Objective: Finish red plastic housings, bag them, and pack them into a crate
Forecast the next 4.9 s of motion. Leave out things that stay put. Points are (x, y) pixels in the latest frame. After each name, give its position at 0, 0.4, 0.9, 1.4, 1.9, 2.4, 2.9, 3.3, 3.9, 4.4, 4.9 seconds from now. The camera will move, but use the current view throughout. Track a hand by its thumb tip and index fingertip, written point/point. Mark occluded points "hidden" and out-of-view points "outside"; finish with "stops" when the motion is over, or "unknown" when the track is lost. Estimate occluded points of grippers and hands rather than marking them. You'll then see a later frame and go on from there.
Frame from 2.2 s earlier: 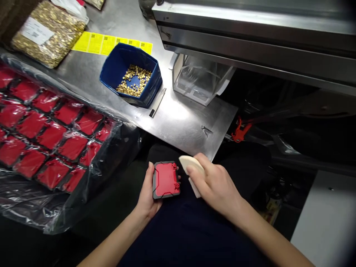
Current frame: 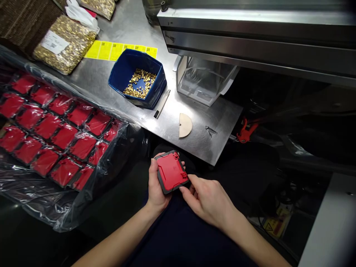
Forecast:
red and black plastic housing: (171, 172) (171, 171) (180, 176) (175, 175) (189, 184) (190, 196) (181, 185) (193, 191) (215, 169) (223, 149) (228, 139)
orange air blow gun: (247, 131) (247, 131) (247, 131) (244, 131) (214, 184) (211, 189) (237, 181) (241, 130) (249, 127) stops
left hand: (155, 158)/(167, 155) (154, 158)/(168, 154) (164, 162)/(173, 157) (164, 157)/(174, 156) (176, 171)/(173, 157) (180, 186)/(176, 159) (165, 164)/(169, 152) (173, 171)/(173, 159) (188, 154)/(190, 147) (193, 127)/(193, 129) (208, 72)/(204, 70)
right hand: (182, 189)/(188, 191) (192, 184)/(186, 183) (188, 168)/(187, 156) (249, 134)/(241, 125) (228, 189)/(228, 190) (221, 191)/(229, 194) (243, 181)/(244, 180) (240, 131)/(239, 123) (230, 150)/(221, 154) (215, 145)/(203, 152) (224, 150)/(218, 163)

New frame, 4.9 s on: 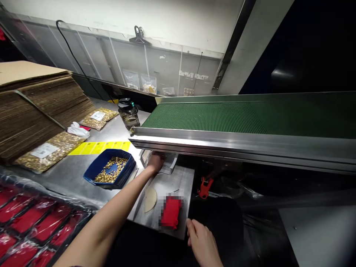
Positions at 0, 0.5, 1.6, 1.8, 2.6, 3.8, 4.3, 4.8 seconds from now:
red and black plastic housing: (171, 213) (171, 213) (171, 213) (171, 213) (157, 225) (167, 226) (178, 224) (170, 250)
small clear plastic bag: hidden (163, 167) (143, 225) (135, 244) (137, 230) (167, 217) (180, 224) (169, 249)
left hand: (168, 155)/(166, 153) (161, 165)/(160, 168) (137, 228)/(136, 228) (132, 242)/(123, 251) (137, 223)/(139, 229) (171, 245)/(171, 232) (176, 258)/(184, 254) (176, 256)/(172, 228)
right hand: (188, 219)/(188, 238) (193, 227)/(190, 242) (150, 217)/(154, 217) (150, 264)/(152, 261) (162, 241)/(162, 233) (175, 235)/(172, 225) (185, 234)/(182, 228) (170, 263)/outside

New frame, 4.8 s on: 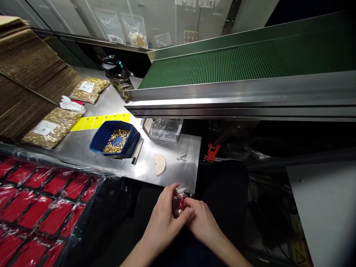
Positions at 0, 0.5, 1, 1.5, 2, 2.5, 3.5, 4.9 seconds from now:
red and black plastic housing: (180, 203) (168, 220) (163, 228) (160, 230) (164, 230) (169, 226) (181, 230) (167, 222)
small clear plastic bag: (180, 201) (174, 214) (174, 221) (174, 222) (176, 223) (175, 218) (185, 225) (171, 222)
left hand: (186, 206)/(181, 186) (176, 229)/(183, 207) (171, 228)/(179, 197) (163, 224)/(178, 206) (162, 229)/(178, 201) (170, 214)/(181, 206) (192, 255)/(188, 207) (172, 226)/(179, 204)
right hand: (181, 210)/(180, 215) (171, 223)/(173, 231) (184, 224)/(180, 192) (192, 185)/(192, 186) (184, 215)/(188, 217) (189, 235)/(181, 207) (185, 216)/(187, 225) (187, 215)/(190, 201)

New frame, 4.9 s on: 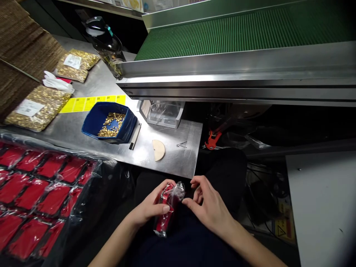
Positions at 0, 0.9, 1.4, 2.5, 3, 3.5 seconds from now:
red and black plastic housing: (165, 209) (177, 206) (167, 200) (164, 199) (176, 199) (175, 203)
small clear plastic bag: (169, 206) (178, 206) (167, 200) (162, 199) (174, 199) (176, 203)
left hand: (170, 210)/(177, 189) (181, 229)/(185, 196) (150, 178)/(167, 178) (148, 167)/(160, 172) (153, 176)/(152, 186) (169, 212)/(178, 184)
right hand: (185, 199)/(189, 186) (180, 201)/(191, 212) (177, 218)/(184, 226) (177, 207)/(182, 221) (182, 187)/(183, 198) (179, 197)/(183, 209)

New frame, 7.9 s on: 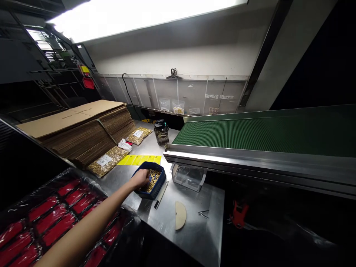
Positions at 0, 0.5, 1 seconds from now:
left hand: (152, 180)/(150, 178) (154, 181)/(152, 180) (168, 197)/(166, 200)

